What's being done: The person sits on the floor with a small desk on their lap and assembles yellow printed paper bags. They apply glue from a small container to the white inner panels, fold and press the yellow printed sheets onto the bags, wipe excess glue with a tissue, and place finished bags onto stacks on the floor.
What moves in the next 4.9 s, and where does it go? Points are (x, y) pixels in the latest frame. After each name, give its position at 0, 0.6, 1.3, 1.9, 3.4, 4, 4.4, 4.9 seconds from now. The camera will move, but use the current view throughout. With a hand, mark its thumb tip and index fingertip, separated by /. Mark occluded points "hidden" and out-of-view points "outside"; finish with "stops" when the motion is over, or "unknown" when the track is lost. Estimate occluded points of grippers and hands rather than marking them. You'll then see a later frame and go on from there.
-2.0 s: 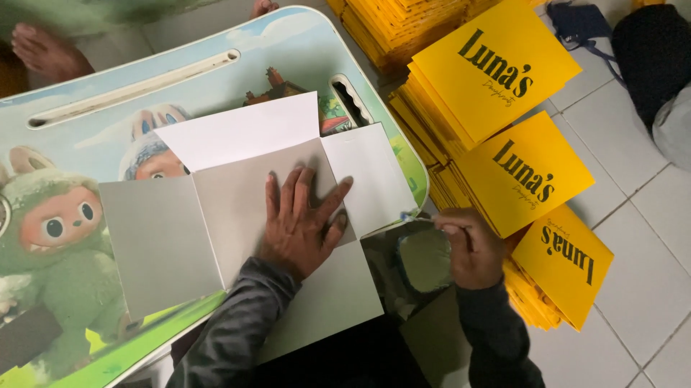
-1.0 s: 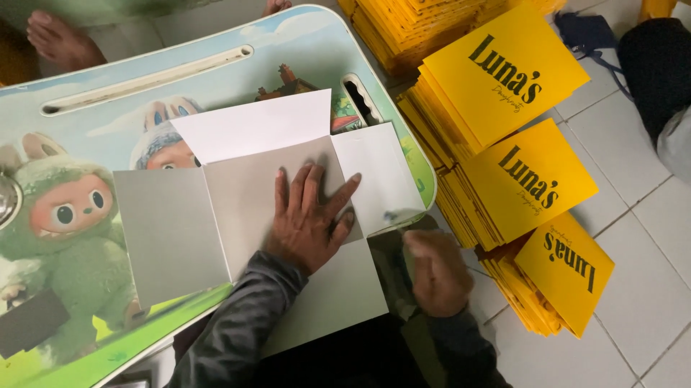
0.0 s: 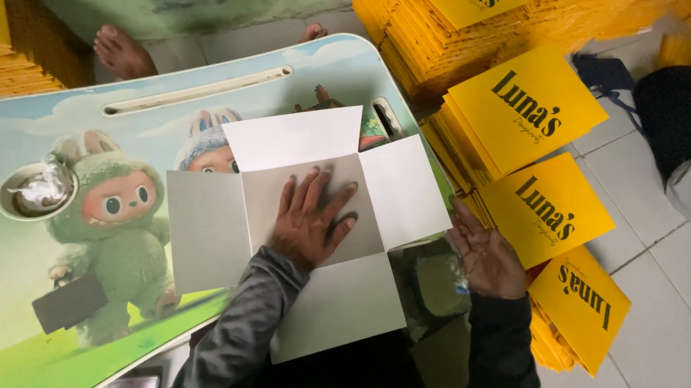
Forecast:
yellow and white paper bag blank: (311, 216) (310, 220) (315, 216) (318, 208) (322, 202) stops
thin glue brush: (462, 269) (387, 193) (466, 266) (458, 275) (240, 169) (224, 168) (254, 165) (203, 186)
left hand: (354, 219)/(353, 184) (334, 211)/(332, 178) (352, 231)/(348, 189) (370, 245)/(363, 197) (347, 237)/(336, 196) (346, 237)/(331, 195) (347, 235)/(335, 200) (346, 229)/(323, 190)
right hand: (500, 226)/(479, 238) (376, 159)/(376, 178) (473, 272)/(470, 265) (455, 276)/(455, 269) (249, 150)/(244, 151) (228, 156)/(223, 154) (258, 156)/(252, 154) (209, 183)/(199, 182)

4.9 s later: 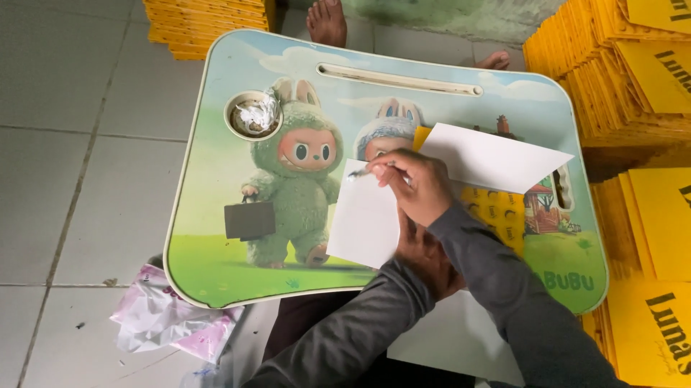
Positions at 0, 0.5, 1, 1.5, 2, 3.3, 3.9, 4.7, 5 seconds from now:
thin glue brush: (373, 169) (360, 193) (435, 176) (556, 352) (548, 357) (381, 228) (369, 214) (384, 255) (358, 247)
left hand: (474, 265)/(468, 219) (476, 266)/(468, 220) (471, 272)/(471, 226) (476, 275)/(480, 229) (475, 276)/(479, 231) (415, 215)/(417, 213) (486, 238)/(467, 207) (419, 230)/(441, 218) (439, 234)/(450, 221)
right hand: (379, 169)/(370, 164) (367, 189)/(356, 189) (476, 188)/(468, 178) (574, 371)/(573, 361) (559, 365)/(553, 359) (403, 214)/(396, 215) (382, 200)/(377, 205) (381, 239)/(381, 244) (367, 240)/(363, 246)

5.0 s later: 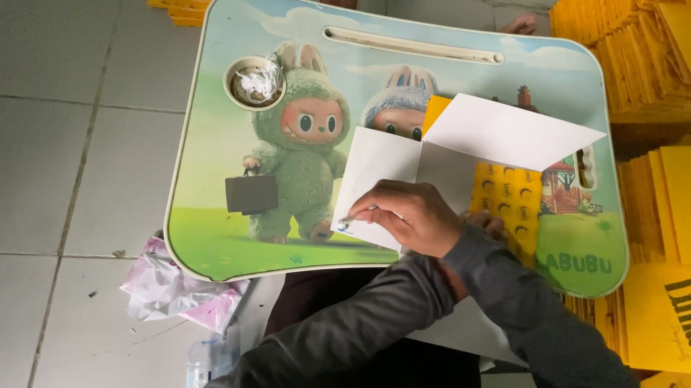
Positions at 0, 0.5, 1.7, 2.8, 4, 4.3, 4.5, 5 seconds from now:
yellow and white paper bag blank: (473, 210) (464, 210) (472, 211) (476, 215) (450, 230) stops
thin glue brush: (354, 218) (365, 222) (499, 187) (553, 348) (572, 204) (559, 151) (557, 131) (553, 141)
left hand: (445, 210)/(458, 196) (491, 241)/(483, 222) (445, 198)/(456, 162) (488, 236)/(492, 187) (479, 238)/(485, 190) stops
right hand: (363, 211)/(359, 217) (370, 217)/(369, 221) (542, 176)/(522, 175) (548, 350)/(556, 347) (580, 208)/(584, 204) (563, 152)/(565, 145) (559, 131)/(561, 125) (556, 142)/(556, 136)

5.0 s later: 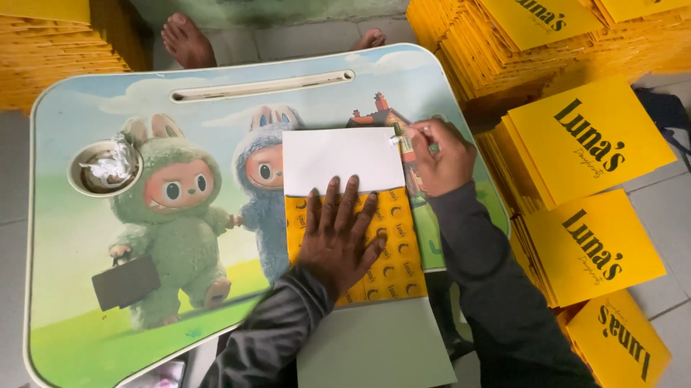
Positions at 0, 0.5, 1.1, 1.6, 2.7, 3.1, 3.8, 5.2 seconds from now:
thin glue brush: (410, 135) (366, 126) (358, 123) (393, 125) (303, 141) (307, 132) (416, 209) (404, 209)
left hand: (383, 240)/(373, 196) (380, 241)/(371, 197) (380, 241)/(371, 197) (380, 240)/(371, 197) (378, 238)/(371, 199) (380, 238)/(373, 199) (379, 239)/(371, 212) (368, 252)/(371, 215)
right hand: (414, 135)/(411, 130) (371, 122)/(368, 117) (364, 122)/(357, 113) (402, 124)/(398, 115) (307, 146)/(298, 140) (309, 136)/(301, 130) (444, 206)/(433, 206) (428, 175)/(420, 191)

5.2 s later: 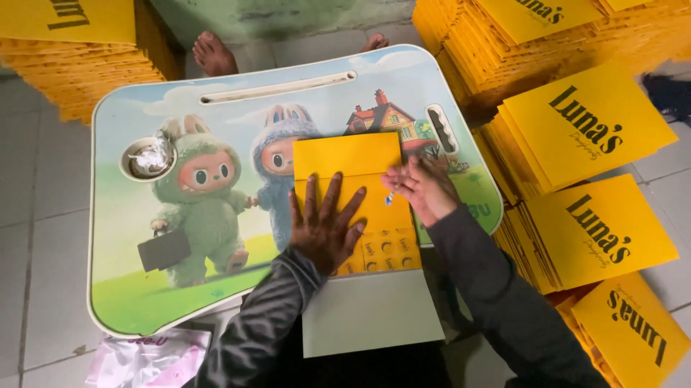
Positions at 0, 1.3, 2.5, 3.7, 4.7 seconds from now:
yellow and white paper bag blank: (356, 224) (354, 200) (348, 192) (351, 191) (345, 188)
thin glue brush: (395, 188) (491, 284) (470, 282) (441, 249) (451, 279)
left hand: (362, 225)/(363, 191) (399, 231)/(407, 197) (409, 236)/(404, 188) (409, 233)/(406, 187) (407, 220)/(397, 175)
right hand: (415, 155)/(409, 171) (494, 293)/(497, 286) (495, 280)/(492, 281) (451, 251)/(450, 248) (464, 296)/(457, 283)

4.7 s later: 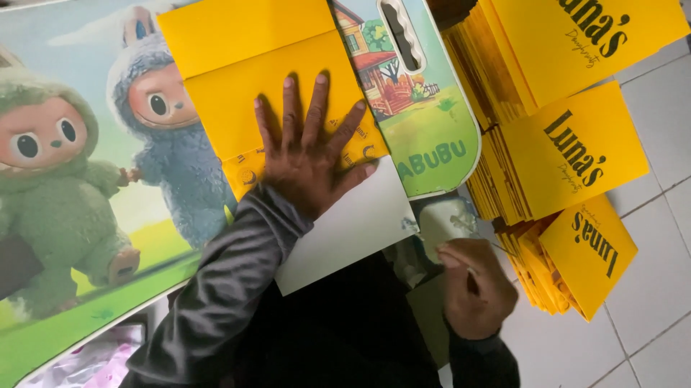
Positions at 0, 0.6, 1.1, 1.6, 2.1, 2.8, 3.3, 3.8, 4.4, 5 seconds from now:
yellow and white paper bag blank: (289, 123) (287, 121) (289, 118) (299, 113) (296, 115) (294, 109) (288, 108) (286, 108) (282, 120) (289, 119)
thin glue brush: (430, 242) (385, 264) (432, 247) (455, 232) (455, 239) (387, 263) (358, 279) (326, 294) (299, 267) (283, 253)
left hand: (377, 167)/(364, 102) (377, 167)/(362, 99) (381, 158)/(360, 91) (367, 169)/(346, 98) (368, 178)/(348, 96) (361, 181)/(343, 105) (359, 178)/(340, 105) (357, 176)/(336, 104) (327, 144)/(331, 111) (318, 140)/(332, 113)
right hand: (443, 261)/(438, 250) (395, 286)/(393, 281) (447, 269)/(448, 255) (456, 238)/(459, 230) (463, 243)/(460, 240) (402, 285)/(403, 274) (374, 303)/(375, 289) (344, 311)/(340, 304) (317, 280)/(304, 269) (306, 261)/(286, 252)

